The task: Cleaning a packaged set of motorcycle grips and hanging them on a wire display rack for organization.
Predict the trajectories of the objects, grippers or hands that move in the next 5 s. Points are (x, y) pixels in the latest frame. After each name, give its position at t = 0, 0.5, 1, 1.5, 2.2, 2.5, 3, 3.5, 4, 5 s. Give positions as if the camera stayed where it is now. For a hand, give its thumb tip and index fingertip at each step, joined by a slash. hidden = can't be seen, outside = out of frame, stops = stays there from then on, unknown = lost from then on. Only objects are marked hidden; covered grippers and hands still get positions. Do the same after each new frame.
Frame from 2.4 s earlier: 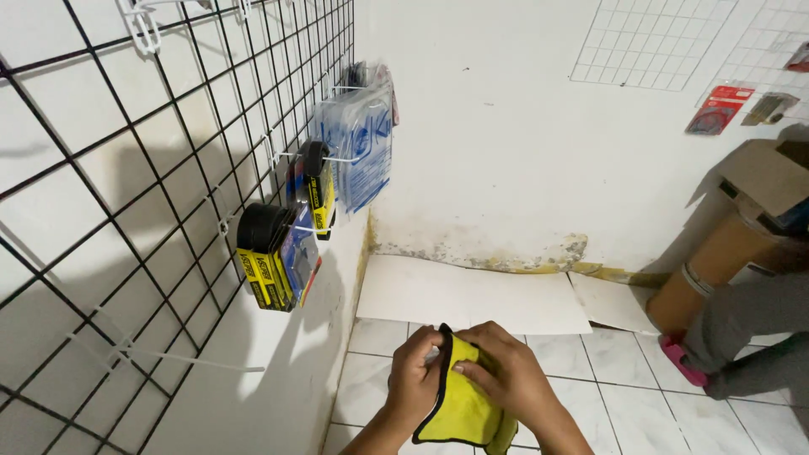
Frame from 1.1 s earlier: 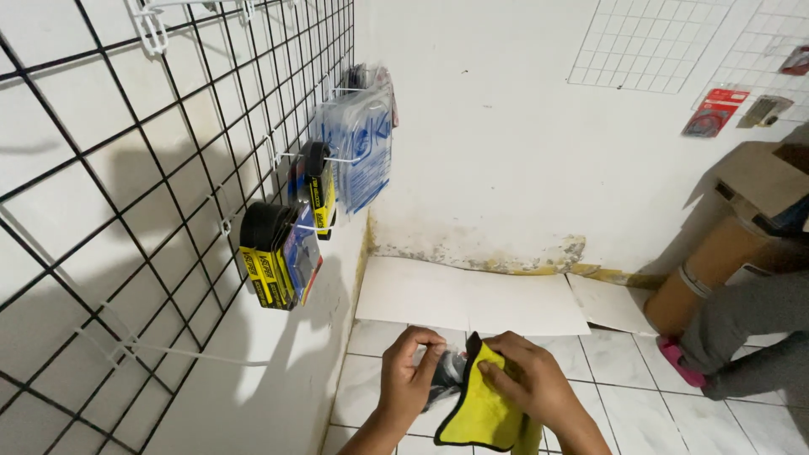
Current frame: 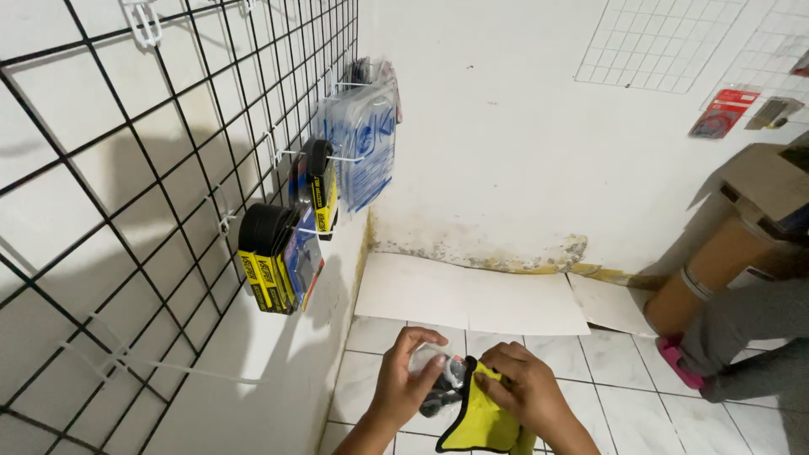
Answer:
clear packet of black motorcycle grips: (440, 383) (438, 395) (438, 386) (432, 381) (426, 388) (425, 390) (429, 386) (434, 391) (443, 394) (439, 373)
yellow and grey cleaning cloth: (483, 415) (474, 415) (491, 417) (515, 412) (501, 418) (507, 413) (485, 413) (479, 405) (481, 409) (474, 392)
left hand: (439, 360)/(436, 344) (453, 376)/(450, 371) (437, 363)/(433, 361) (427, 354)/(422, 355) (410, 356)/(405, 353) (403, 351)/(399, 351) (400, 349)/(396, 347) (409, 362)/(403, 359) (423, 364)/(405, 326) (442, 355)/(438, 355)
right hand: (480, 381)/(483, 371) (469, 390)/(473, 370) (485, 385)/(491, 374) (517, 383)/(518, 369) (498, 381)/(504, 376) (513, 389)/(506, 385) (490, 396)/(486, 375) (467, 391)/(475, 354) (478, 371)/(480, 377) (471, 370)/(471, 336)

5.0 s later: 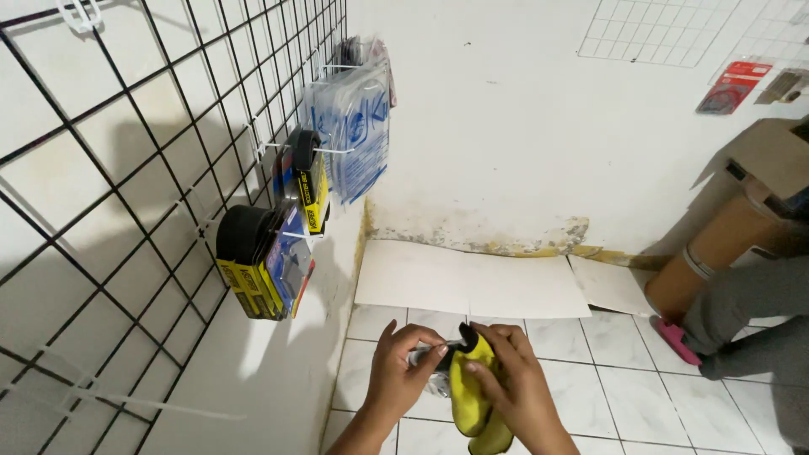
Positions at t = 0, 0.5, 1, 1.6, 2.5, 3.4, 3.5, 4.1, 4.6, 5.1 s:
clear packet of black motorcycle grips: (439, 370) (440, 378) (444, 385) (449, 379) (448, 390) (445, 385) (445, 385) (449, 398) (452, 382) (447, 383)
yellow and grey cleaning cloth: (475, 389) (474, 397) (478, 404) (497, 413) (488, 413) (489, 413) (489, 413) (489, 419) (509, 411) (486, 415)
left hand: (442, 351)/(437, 351) (446, 357)/(443, 353) (461, 361)/(457, 359) (440, 351)/(436, 352) (454, 362)/(450, 363) (442, 342)/(442, 343) (442, 342)/(442, 343) (450, 350)/(451, 350) (438, 341)/(438, 341) (444, 349)/(441, 347)
right hand: (471, 366)/(472, 331) (473, 358)/(469, 354) (474, 369)/(470, 363) (492, 379)/(490, 368) (476, 381)/(477, 368) (485, 388)/(473, 361) (483, 387)/(469, 358) (482, 396)/(457, 368) (503, 373)/(498, 356) (478, 384)/(476, 367)

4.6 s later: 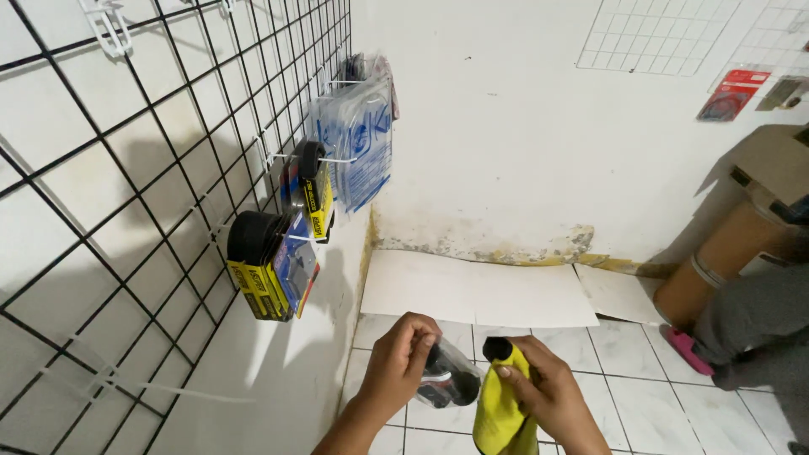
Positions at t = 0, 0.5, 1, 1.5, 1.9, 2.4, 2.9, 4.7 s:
clear packet of black motorcycle grips: (446, 377) (441, 378) (442, 372) (431, 379) (441, 380) (477, 387) (467, 388) (463, 375)
yellow and grey cleaning cloth: (503, 404) (482, 410) (517, 411) (502, 415) (498, 414) (526, 393) (547, 378) (511, 361)
left hand: (432, 337)/(432, 338) (437, 345)/(435, 343) (412, 333)/(413, 332) (377, 324)/(382, 327) (383, 330)/(389, 334) (433, 358)/(454, 354) (443, 412)/(458, 365) (408, 393)/(428, 340)
right hand: (496, 368)/(491, 353) (474, 381)/(471, 364) (511, 385)/(508, 372) (529, 385)/(515, 368) (505, 369)/(496, 364) (524, 360)/(524, 352) (575, 339)/(562, 324) (530, 366)/(524, 369)

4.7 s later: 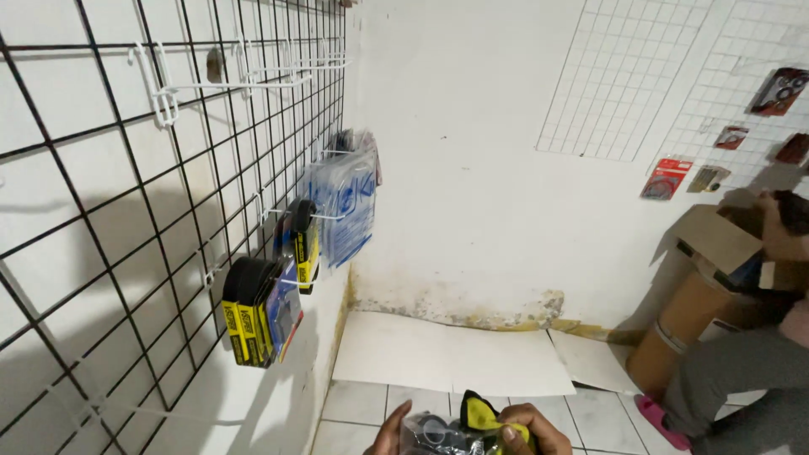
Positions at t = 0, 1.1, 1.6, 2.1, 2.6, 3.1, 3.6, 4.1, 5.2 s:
clear packet of black motorcycle grips: (442, 437) (422, 451) (417, 437) (423, 440) (424, 436) (421, 438) (418, 439) (414, 440) (408, 426)
yellow and grey cleaning cloth: (489, 423) (451, 416) (435, 426) (447, 439) (484, 416) (421, 428) (426, 426) (437, 433) hidden
left hand: outside/(408, 400) (406, 419)/(412, 418) (404, 418)/(412, 417) (407, 412)/(414, 414) (396, 402)/(403, 403) (414, 422)/(417, 426) (412, 421)/(416, 422) (409, 410)/(415, 415) (362, 385)/(376, 389)
right hand: (507, 428)/(501, 432) (462, 438)/(470, 408) (436, 445)/(446, 409) (456, 425)/(456, 416) (500, 435)/(491, 419) (427, 428)/(432, 412) (426, 433)/(432, 415) (438, 425)/(446, 406) unknown

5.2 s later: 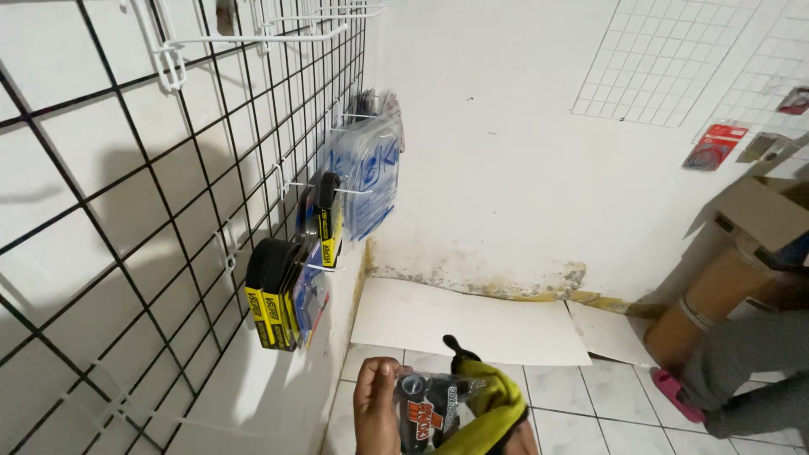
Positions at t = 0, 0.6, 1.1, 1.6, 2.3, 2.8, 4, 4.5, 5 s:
clear packet of black motorcycle grips: (430, 411) (447, 426) (458, 431) (444, 414) (450, 430) (436, 416) (464, 436) (450, 432) (448, 426)
yellow and grey cleaning cloth: hidden (493, 412) (492, 417) (509, 422) (482, 412) (525, 418) (517, 403) (501, 417) (504, 412)
left hand: (383, 367)/(397, 371) (419, 395)/(416, 376) (453, 405)/(448, 409) (423, 384)/(420, 384) (438, 397)/(437, 398) (404, 381)/(402, 379) (447, 399)/(443, 400) (422, 386)/(425, 375) (410, 399)/(412, 388)

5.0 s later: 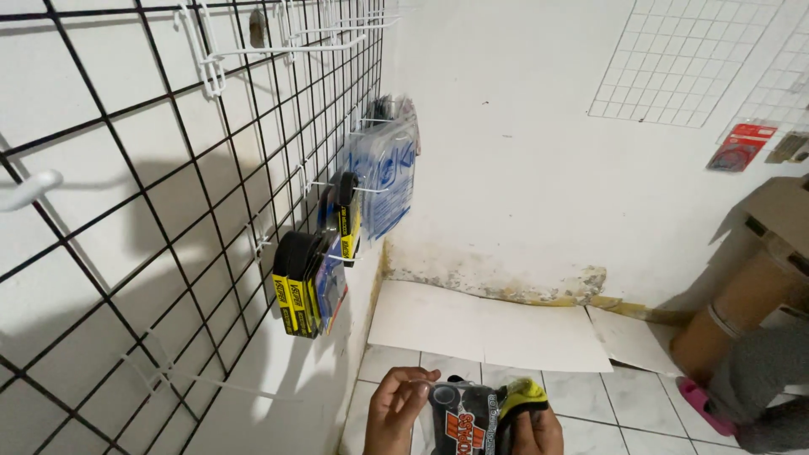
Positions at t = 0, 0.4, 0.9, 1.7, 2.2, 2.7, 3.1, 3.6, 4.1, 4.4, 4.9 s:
clear packet of black motorcycle grips: (461, 420) (446, 419) (441, 409) (446, 391) (485, 328) (497, 247) (448, 233) (459, 227) (451, 153) outside outside
yellow and grey cleaning cloth: (518, 408) (515, 411) (501, 402) (511, 389) (542, 323) (533, 238) (486, 213) (479, 230) (446, 146) (420, 57) outside
left hand: (424, 391)/(426, 381) (406, 384)/(405, 380) (409, 377)/(407, 373) (410, 343)/(409, 344) (440, 292)/(437, 289) (456, 214)/(456, 215) (424, 191)/(426, 195) (437, 178)/(438, 181) (488, 47)/(486, 55) outside unknown
right hand: (520, 410)/(516, 393) (509, 391)/(502, 365) (498, 402)/(491, 378) (514, 377)/(508, 357) (541, 301)/(531, 282) (527, 203)/(517, 193) (491, 163)/(479, 144) (479, 173)/(456, 135) (445, 63)/(441, 23) outside outside

